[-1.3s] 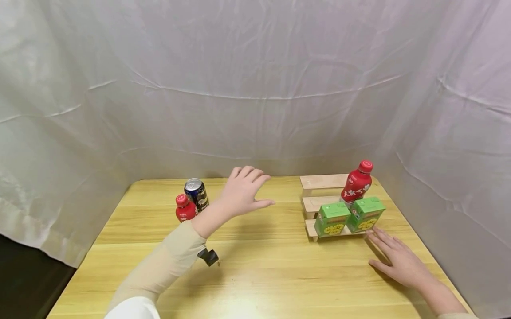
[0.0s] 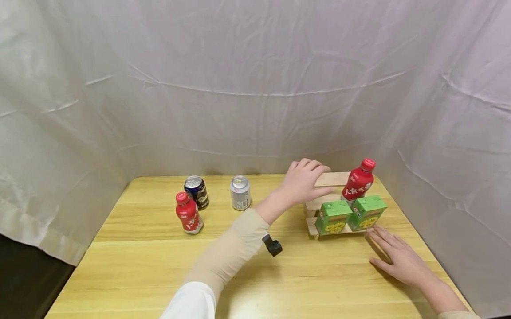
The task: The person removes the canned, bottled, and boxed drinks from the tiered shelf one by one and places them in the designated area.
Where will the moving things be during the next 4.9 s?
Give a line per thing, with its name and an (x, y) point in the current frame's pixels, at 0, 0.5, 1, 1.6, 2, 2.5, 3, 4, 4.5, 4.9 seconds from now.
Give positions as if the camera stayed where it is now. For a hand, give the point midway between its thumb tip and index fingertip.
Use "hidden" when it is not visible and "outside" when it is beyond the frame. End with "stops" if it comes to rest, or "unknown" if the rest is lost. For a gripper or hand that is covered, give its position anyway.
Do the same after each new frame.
red drink bottle: (358, 183) (358, 183) (358, 183) (359, 182) (358, 182) (350, 183) (338, 183) (310, 187) (298, 194) (285, 199)
left hand: (333, 180) (352, 173) (360, 175) (365, 178) (365, 178) (355, 179) (344, 178) (314, 180) (302, 187) (289, 193)

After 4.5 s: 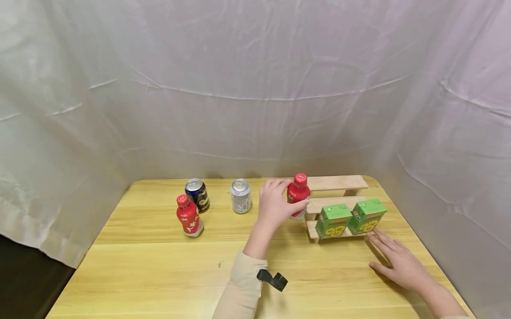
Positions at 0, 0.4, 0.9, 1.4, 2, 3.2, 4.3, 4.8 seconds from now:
red drink bottle: (298, 197) (285, 201) (270, 207) (255, 210) (244, 211) (240, 214) stops
left hand: (301, 190) (289, 196) (273, 201) (259, 203) (247, 204) (243, 206) (269, 193) (299, 206)

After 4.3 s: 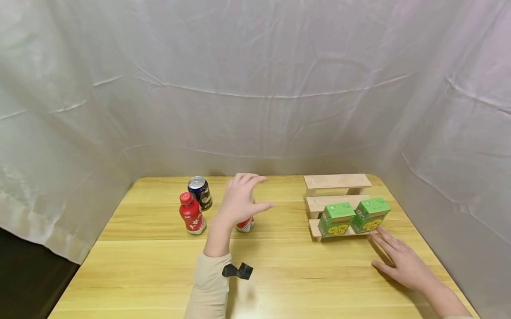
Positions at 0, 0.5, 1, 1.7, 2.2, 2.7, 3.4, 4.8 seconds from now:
green drink carton: (336, 220) (336, 220) (336, 220) (336, 220) (339, 220) (332, 222) (311, 228) (238, 242)
left hand: (272, 191) (302, 204) (322, 211) (338, 216) (340, 216) (333, 217) (311, 223) (241, 239)

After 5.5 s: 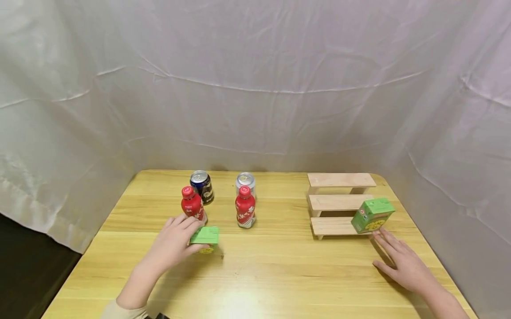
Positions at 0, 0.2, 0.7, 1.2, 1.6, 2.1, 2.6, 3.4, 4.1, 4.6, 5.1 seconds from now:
green drink carton: (204, 240) (200, 240) (192, 240) (187, 239) stops
left hand: (209, 234) (205, 234) (196, 234) (188, 232) (187, 230) (186, 229) (206, 221) (260, 217) (300, 218) (328, 217) (350, 211)

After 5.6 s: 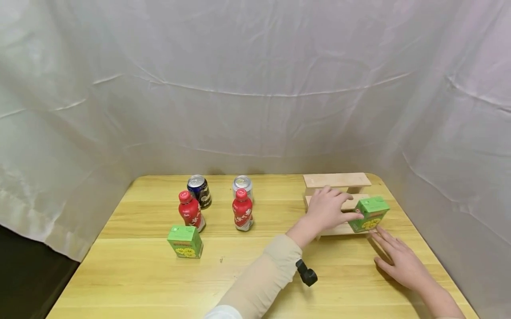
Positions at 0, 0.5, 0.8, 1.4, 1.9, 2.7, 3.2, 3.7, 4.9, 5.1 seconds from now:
green drink carton: (369, 214) (369, 214) (370, 214) (364, 214) (346, 217) (320, 226) (306, 230) (286, 234) (249, 241) (248, 242)
left hand: (359, 207) (371, 209) (374, 209) (367, 206) (348, 208) (322, 219) (307, 225) (286, 230) (251, 235) (249, 235)

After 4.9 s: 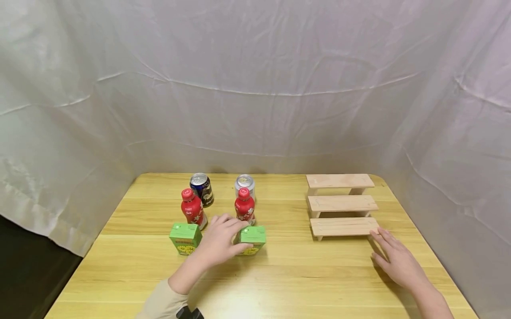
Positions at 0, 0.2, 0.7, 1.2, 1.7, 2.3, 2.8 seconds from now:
left hand: (253, 234) (251, 234) (246, 234) (243, 233) (243, 232) (233, 227) (208, 211)
right hand: (372, 241) (372, 242) (372, 242) (372, 242) (372, 242) (373, 241) (380, 232)

